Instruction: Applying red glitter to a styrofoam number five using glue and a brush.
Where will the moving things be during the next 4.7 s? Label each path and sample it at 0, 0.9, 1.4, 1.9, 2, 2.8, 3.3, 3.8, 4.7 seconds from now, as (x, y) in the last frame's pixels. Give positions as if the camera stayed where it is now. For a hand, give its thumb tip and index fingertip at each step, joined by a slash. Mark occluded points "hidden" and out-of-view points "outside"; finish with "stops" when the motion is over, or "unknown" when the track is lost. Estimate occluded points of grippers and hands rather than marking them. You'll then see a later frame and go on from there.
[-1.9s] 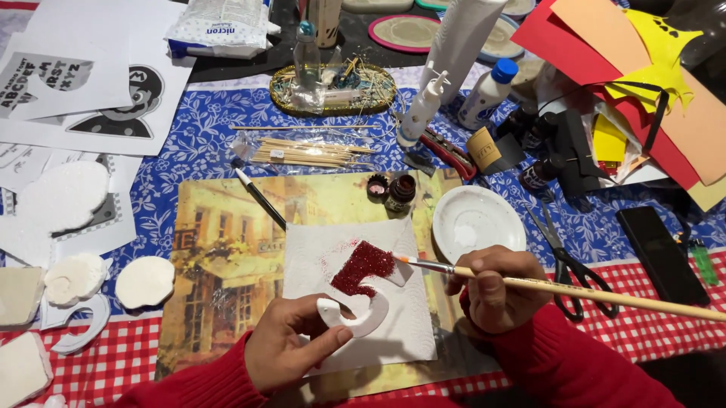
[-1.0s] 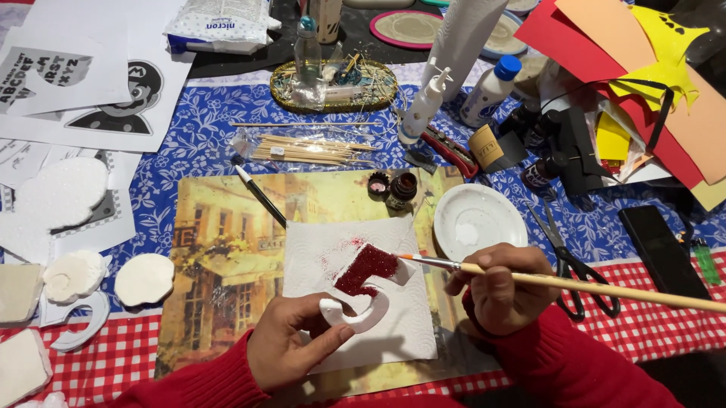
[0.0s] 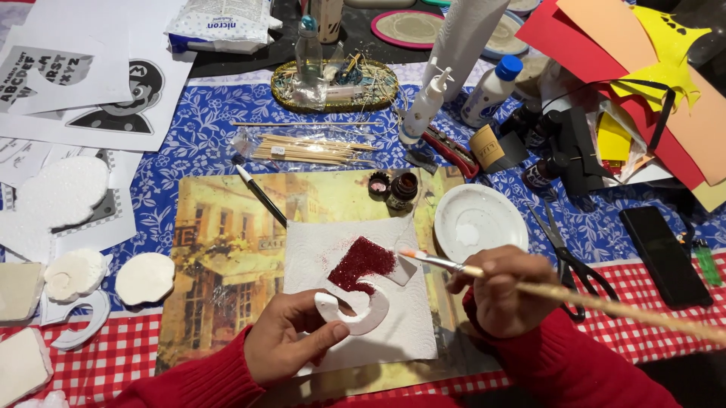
long wooden paintbrush with orange bristles: (561, 294) (540, 329) (504, 338) (536, 335) (538, 334) (482, 344) (464, 343) (470, 343) (483, 344)
right hand: (502, 274)/(491, 262) (479, 302)/(476, 291) (458, 309)/(462, 298) (452, 308)/(452, 293) (458, 312)/(455, 294) (438, 334)/(442, 310) (433, 341)/(436, 315) (436, 342)/(434, 312) (445, 343)/(447, 314)

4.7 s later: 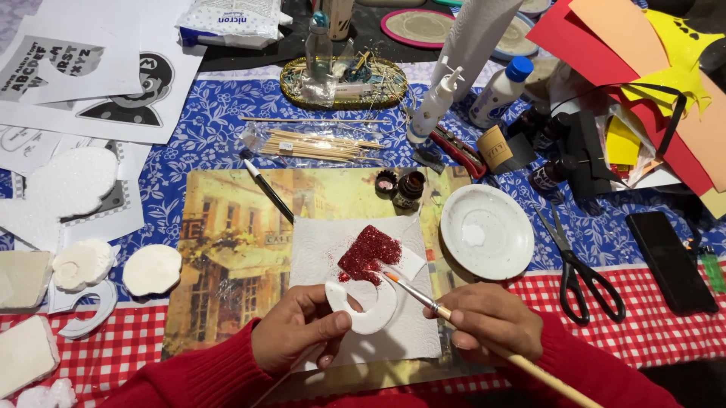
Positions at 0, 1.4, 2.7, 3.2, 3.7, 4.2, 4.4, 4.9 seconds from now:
styrofoam number five with red glitter on a skewer: (372, 279) (374, 292) (376, 294) (377, 292) (359, 262) (367, 272) (365, 270) (356, 260)
long wooden paintbrush with orange bristles: (492, 343) (478, 264) (479, 270) (441, 259) (502, 319) (457, 329) (459, 329) (482, 325)
left hand: (347, 318)/(361, 316) (339, 329)/(358, 332) (342, 332)/(359, 335) (342, 329)/(360, 333) (342, 307)/(351, 302) (352, 318)/(357, 313) (350, 316)/(358, 306) (342, 306)/(349, 301)
right hand: (454, 341)/(457, 313) (456, 254)/(444, 259) (453, 265)/(439, 269) (434, 247)/(422, 259) (501, 304)/(500, 292) (428, 313)/(432, 298) (437, 310)/(440, 300) (460, 299)/(466, 297)

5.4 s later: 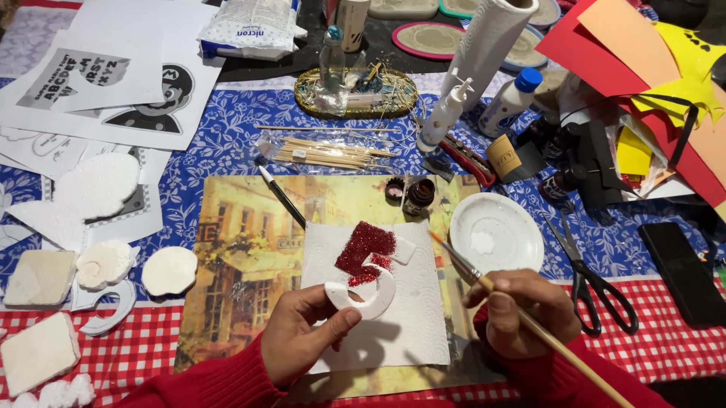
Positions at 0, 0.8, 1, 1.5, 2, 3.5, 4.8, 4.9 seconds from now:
long wooden paintbrush with orange bristles: (526, 320) (504, 329) (490, 339) (529, 271) (544, 274) (518, 258) stops
right hand: (489, 295)/(492, 283) (469, 305)/(467, 294) (464, 313)/(459, 302) (493, 253)/(479, 258) (512, 252)/(497, 257) (498, 234)/(482, 247) stops

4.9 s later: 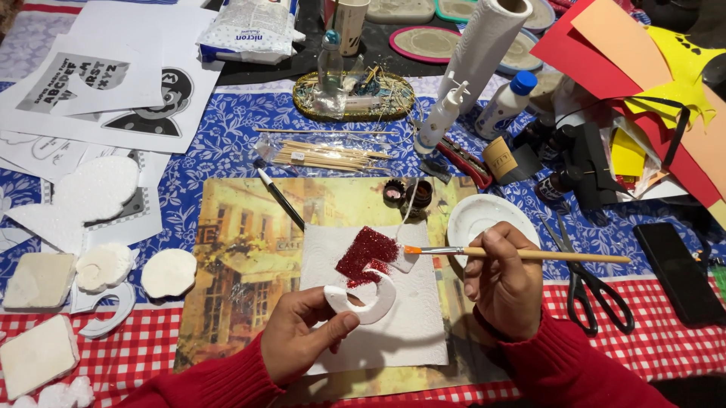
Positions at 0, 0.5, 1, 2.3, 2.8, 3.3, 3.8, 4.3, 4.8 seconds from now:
styrofoam number five with red glitter on a skewer: (370, 274) (365, 270) (364, 267) (365, 269) (359, 261) (363, 265) (364, 267) (368, 273) (370, 273)
long wooden paintbrush with orange bristles: (516, 254) (525, 256) (522, 280) (528, 266) (614, 247) (605, 241) (589, 240) (577, 301) (576, 293)
left hand: (352, 319)/(361, 309) (348, 314)/(354, 312) (341, 307)/(355, 303) (336, 304)/(354, 307) (333, 297)/(346, 301) (336, 300)/(345, 308) (339, 301)/(350, 304) (341, 305)/(355, 310) (341, 307)/(358, 308)
right hand: (496, 233)/(482, 247) (501, 234)/(488, 250) (491, 268)/(483, 264) (503, 255)/(495, 251) (547, 222)/(549, 216) (560, 224)/(546, 234) (581, 227)/(573, 235) (525, 284)/(516, 277) (522, 280)/(511, 268)

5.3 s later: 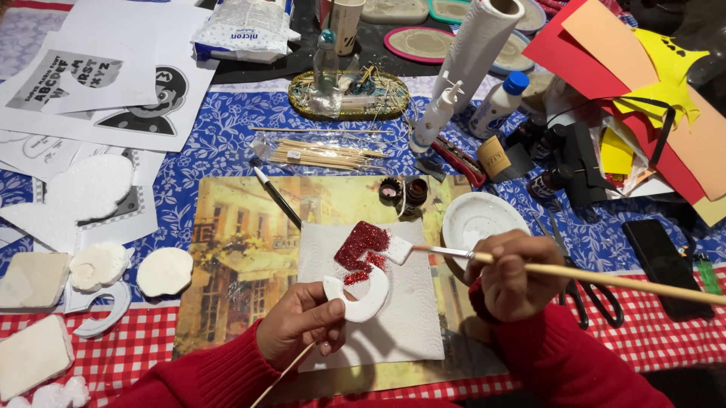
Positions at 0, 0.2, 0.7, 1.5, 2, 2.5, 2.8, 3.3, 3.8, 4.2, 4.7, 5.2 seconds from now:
long wooden paintbrush with orange bristles: (567, 272) (564, 285) (568, 266) (508, 335) (492, 334) (484, 333) (499, 326) (559, 279) (523, 230) (524, 227) (538, 303) (495, 331)
left hand: (338, 303)/(355, 306) (339, 303)/(355, 306) (341, 303)/(356, 303) (355, 316)/(361, 314) (354, 314)/(359, 313) (351, 311)/(356, 310) (349, 309)/(354, 308) (351, 313)/(356, 312) (354, 318)/(355, 320) (353, 315)/(355, 316) (351, 302)/(358, 301) (348, 300)/(355, 300)
right hand: (513, 262)/(504, 253) (512, 269)/(501, 263) (514, 250)/(506, 249) (435, 301)/(444, 289) (425, 298)/(436, 290) (422, 298)/(432, 289) (439, 293)/(449, 286) (483, 260)/(475, 262) (481, 225)/(470, 232) (484, 222)/(473, 231) (467, 286)/(457, 275) (437, 302)/(436, 294)

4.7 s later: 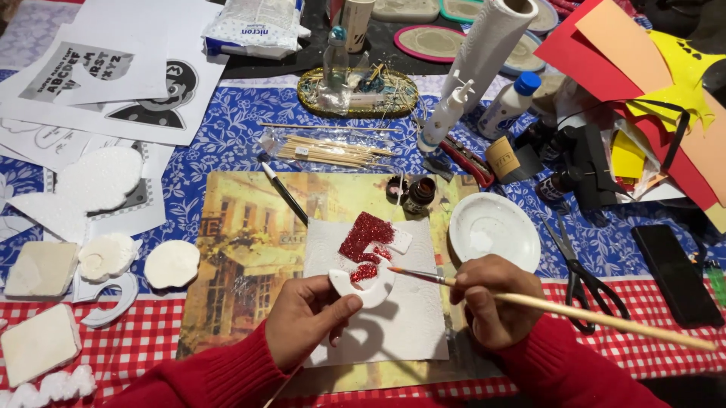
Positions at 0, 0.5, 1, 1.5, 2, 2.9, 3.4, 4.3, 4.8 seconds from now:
styrofoam number five with red glitter on a skewer: (369, 260) (366, 259) (363, 256) (368, 264) (374, 270) (381, 280) (381, 280) (371, 269) (362, 255)
long wooden paintbrush with orange bristles: (549, 306) (504, 333) (480, 334) (534, 311) (542, 289) (531, 290) (540, 292) (541, 287) (529, 270)
left hand: (358, 300)/(364, 300) (356, 298)/(362, 298) (353, 296)/(360, 296) (357, 306)/(363, 296) (359, 313)/(362, 306) (366, 323)/(354, 322) (366, 323)/(359, 317) (357, 312)/(358, 308) (351, 299)/(359, 294)
right hand: (477, 287)/(466, 276) (445, 302)/(444, 295) (433, 302)/(435, 292) (459, 288)/(448, 282) (476, 275)/(464, 271) (467, 284)/(451, 280) (472, 282)/(455, 278) (474, 276)/(459, 276) (469, 262)/(456, 262)

